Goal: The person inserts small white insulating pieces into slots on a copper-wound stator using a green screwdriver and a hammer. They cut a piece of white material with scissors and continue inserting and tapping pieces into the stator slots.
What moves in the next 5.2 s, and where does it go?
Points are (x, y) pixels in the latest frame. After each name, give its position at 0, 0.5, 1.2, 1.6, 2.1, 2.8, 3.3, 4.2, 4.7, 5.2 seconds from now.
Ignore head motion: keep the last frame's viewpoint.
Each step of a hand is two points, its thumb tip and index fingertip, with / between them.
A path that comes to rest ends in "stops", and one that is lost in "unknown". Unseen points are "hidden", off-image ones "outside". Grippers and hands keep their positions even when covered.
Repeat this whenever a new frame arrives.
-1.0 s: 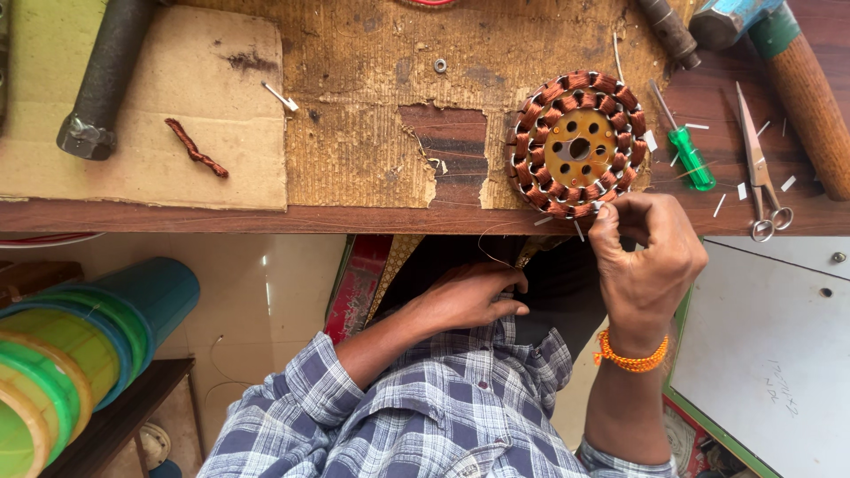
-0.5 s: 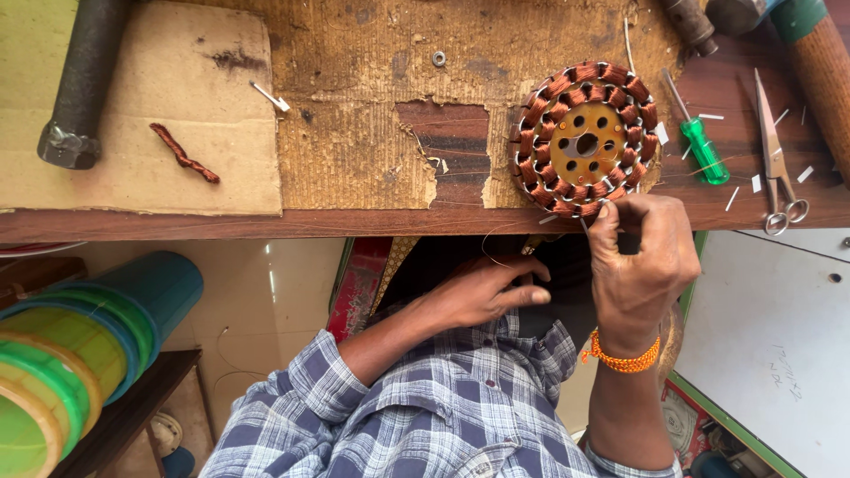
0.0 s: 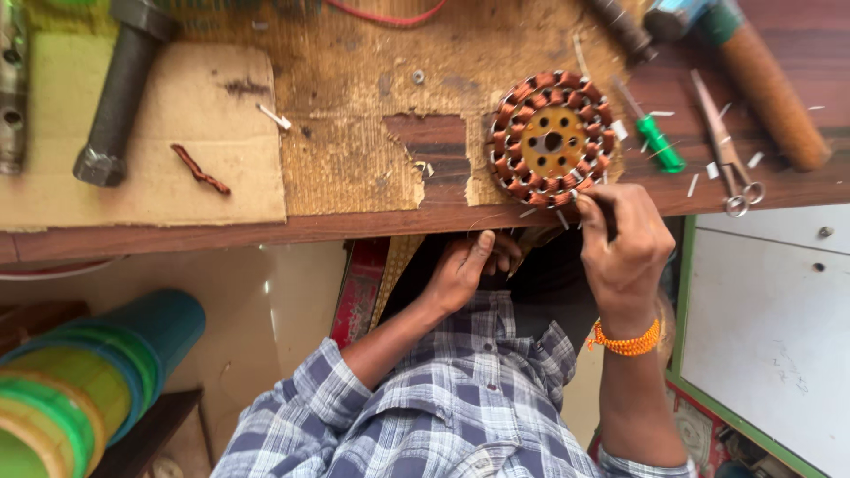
thin copper wire: (475, 247) (472, 243) (461, 257) (452, 261) (446, 266) (448, 259) (469, 237) (481, 242) (506, 241) (521, 271)
left hand: (501, 216)/(529, 247) (508, 210)/(526, 235) (496, 217)/(521, 239) (501, 224)/(521, 242) (502, 234)/(524, 252) (506, 253)/(526, 266) (527, 262)/(538, 267) (503, 291)/(500, 283) (483, 248)/(482, 240) (506, 262)/(492, 271)
right hand: (586, 194)/(597, 190) (588, 193)/(575, 166) (579, 204)/(571, 178) (581, 209)/(569, 183) (574, 220)/(567, 192) (578, 202)/(564, 189) (601, 197)/(581, 174) (636, 238)/(625, 213) (580, 255)/(573, 243) (528, 272)/(540, 267)

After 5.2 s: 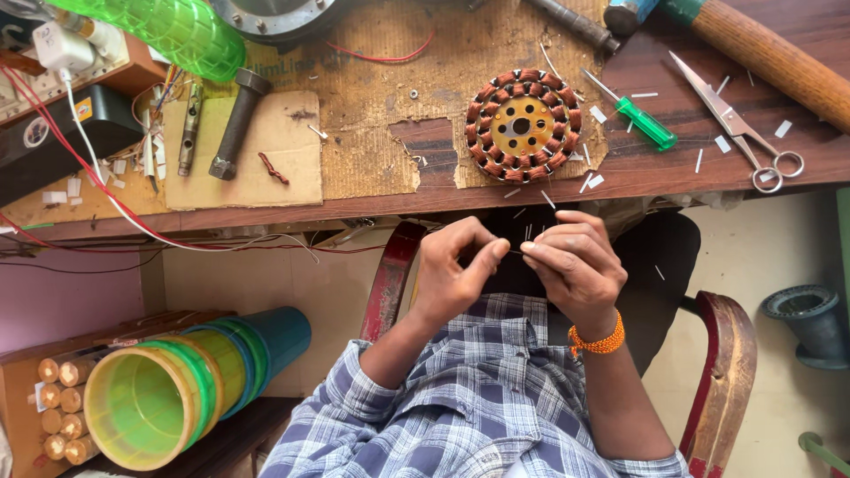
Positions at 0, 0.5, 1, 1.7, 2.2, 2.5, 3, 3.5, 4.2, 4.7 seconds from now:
thin copper wire: (515, 251) (567, 219) (557, 224) (574, 219) (584, 180) (583, 178) (575, 176) (571, 177) (574, 176) hidden
left hand: (501, 244)/(492, 254) (492, 187)/(484, 194) (546, 160)/(542, 148) (560, 183)/(558, 171) (562, 181)/(555, 172) (565, 183)/(560, 139) (564, 182)/(563, 156) (565, 183)/(568, 157) (571, 179)/(568, 165) (566, 180)/(561, 179)
right hand: (520, 251)/(528, 243) (600, 239)/(595, 238) (608, 244)/(597, 247) (651, 257)/(639, 255) (627, 200)/(628, 208) (602, 190)/(604, 189) (587, 189)/(592, 181) (578, 189)/(583, 176) (580, 184)/(586, 174) (608, 232)/(602, 199)

